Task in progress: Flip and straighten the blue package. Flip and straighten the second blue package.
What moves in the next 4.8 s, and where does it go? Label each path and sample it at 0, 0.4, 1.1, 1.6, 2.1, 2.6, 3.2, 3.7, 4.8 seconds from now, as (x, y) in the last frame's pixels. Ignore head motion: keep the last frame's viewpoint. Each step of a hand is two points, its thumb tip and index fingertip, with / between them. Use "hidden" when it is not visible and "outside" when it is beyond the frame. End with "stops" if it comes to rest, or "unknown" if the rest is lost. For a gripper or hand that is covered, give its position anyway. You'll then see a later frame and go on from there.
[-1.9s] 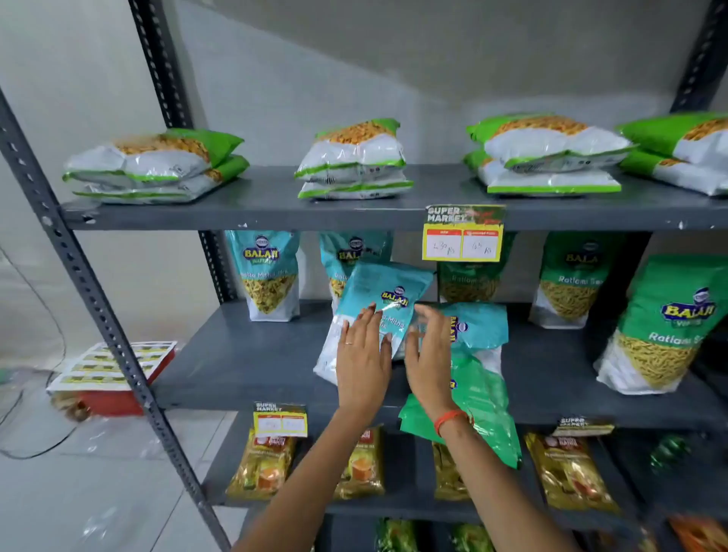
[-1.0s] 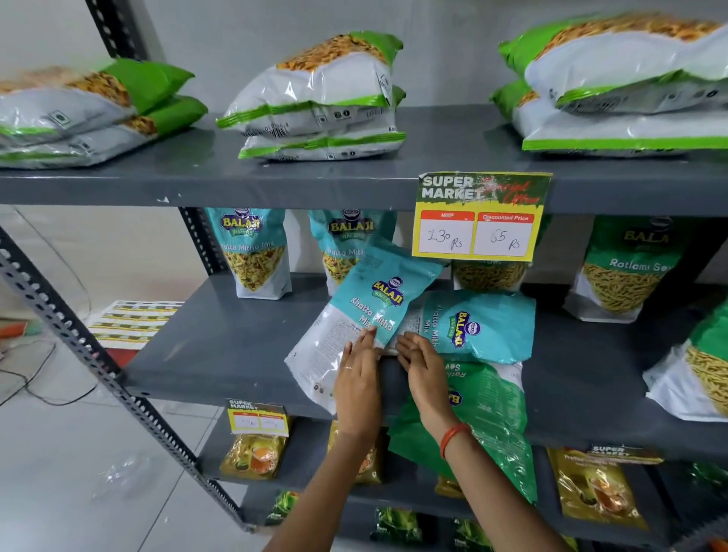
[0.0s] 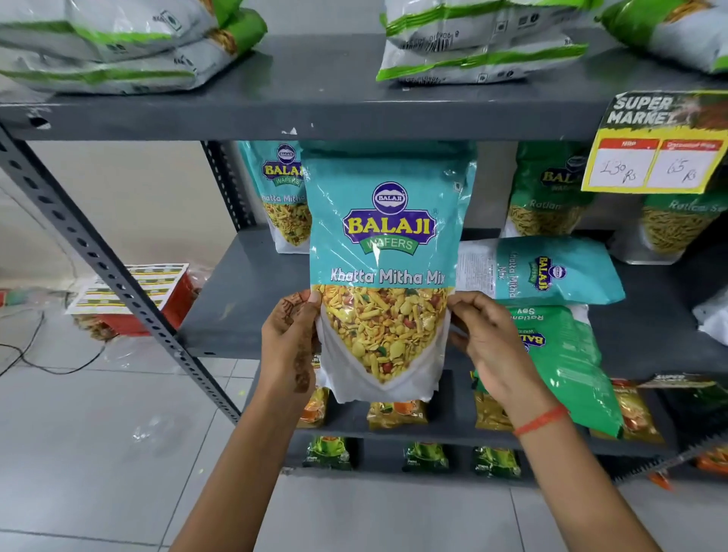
blue Balaji snack pouch: (384, 271) (362, 267) (250, 254) (242, 256) stops
blue Balaji snack pouch: (529, 271) (529, 271) (529, 271) (529, 271) (529, 271) (502, 265) (434, 252) (424, 255) (384, 250)
left hand: (315, 299)/(323, 298) (293, 296)/(303, 297) (206, 272)/(207, 274) (264, 268)/(219, 248) (476, 306)/(472, 271) (468, 273)/(471, 261) (392, 257)/(395, 265) (370, 265)/(375, 270) (471, 275)/(465, 241)
right hand: (449, 303)/(445, 305) (420, 294)/(414, 296) (301, 273)/(298, 276) (315, 260)/(318, 246) (493, 314)/(497, 299) (515, 304)/(515, 282) (493, 268)/(490, 266) (487, 268)/(484, 266) (498, 265)/(493, 249)

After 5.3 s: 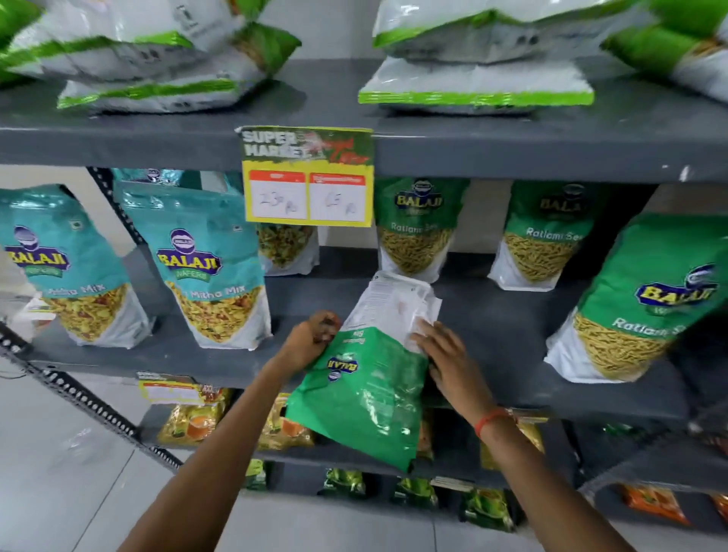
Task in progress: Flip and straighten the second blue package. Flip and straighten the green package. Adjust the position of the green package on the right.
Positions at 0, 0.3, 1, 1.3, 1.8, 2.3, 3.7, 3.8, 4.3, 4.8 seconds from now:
green Balaji Ratlami Sev pouch: (370, 366) (377, 361) (401, 279) (409, 296) (391, 280) stops
green Balaji Ratlami Sev pouch: (648, 302) (648, 302) (648, 302) (648, 302) (648, 302) (648, 302) (598, 296) (599, 296) (601, 300) (626, 304)
left hand: (323, 345)/(337, 332) (330, 347)/(343, 340) (343, 279)/(347, 280) (342, 291)/(346, 292) (336, 278)/(340, 278) (370, 286)/(338, 255) (573, 367)/(533, 326) (572, 369)/(534, 327) (576, 374)/(538, 335) (568, 312)/(519, 267)
right hand: (438, 365)/(413, 337) (434, 349)/(421, 332) (456, 295)/(445, 291) (473, 308)/(465, 303) (438, 296)/(428, 296) (450, 280)/(459, 262) (628, 346)/(618, 329) (633, 347)/(617, 330) (642, 352)/(621, 338) (620, 306)/(651, 274)

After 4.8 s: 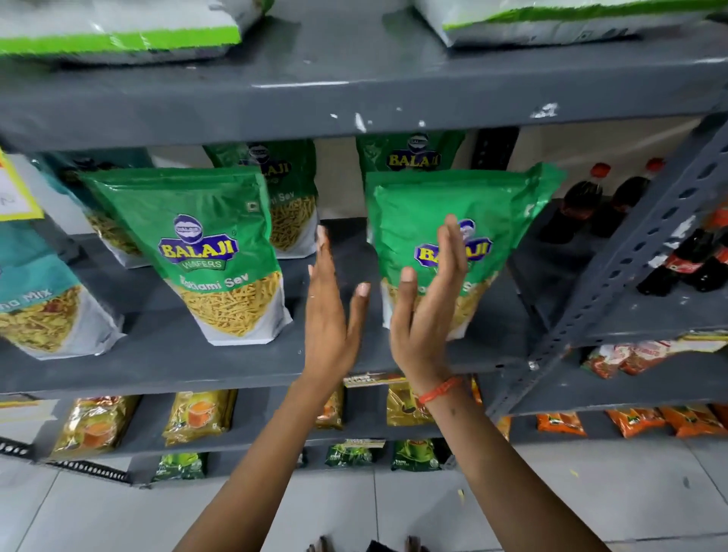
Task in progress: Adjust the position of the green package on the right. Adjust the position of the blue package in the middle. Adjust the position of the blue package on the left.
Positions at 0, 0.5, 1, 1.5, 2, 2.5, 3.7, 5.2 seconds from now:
blue Balaji snack pouch: (36, 290) (36, 290) (36, 290) (36, 290) (36, 290) (36, 290) (96, 273) (57, 276)
green Balaji Ratlami Sev pouch: (207, 259) (222, 259) (273, 267) (281, 268) (282, 261) (310, 273) stops
left hand: (366, 279)/(323, 236) (206, 303)/(150, 267) (248, 347)/(235, 319) (255, 346)/(242, 318) (253, 348)/(240, 313) (41, 309)/(2, 263) (58, 359)/(59, 335) outside
right hand: (410, 266)/(439, 230) (233, 311)/(262, 288) (278, 330)/(291, 306) (286, 329)/(300, 303) (281, 324)/(308, 294) (137, 285)/(157, 255) (84, 345)/(113, 321) outside

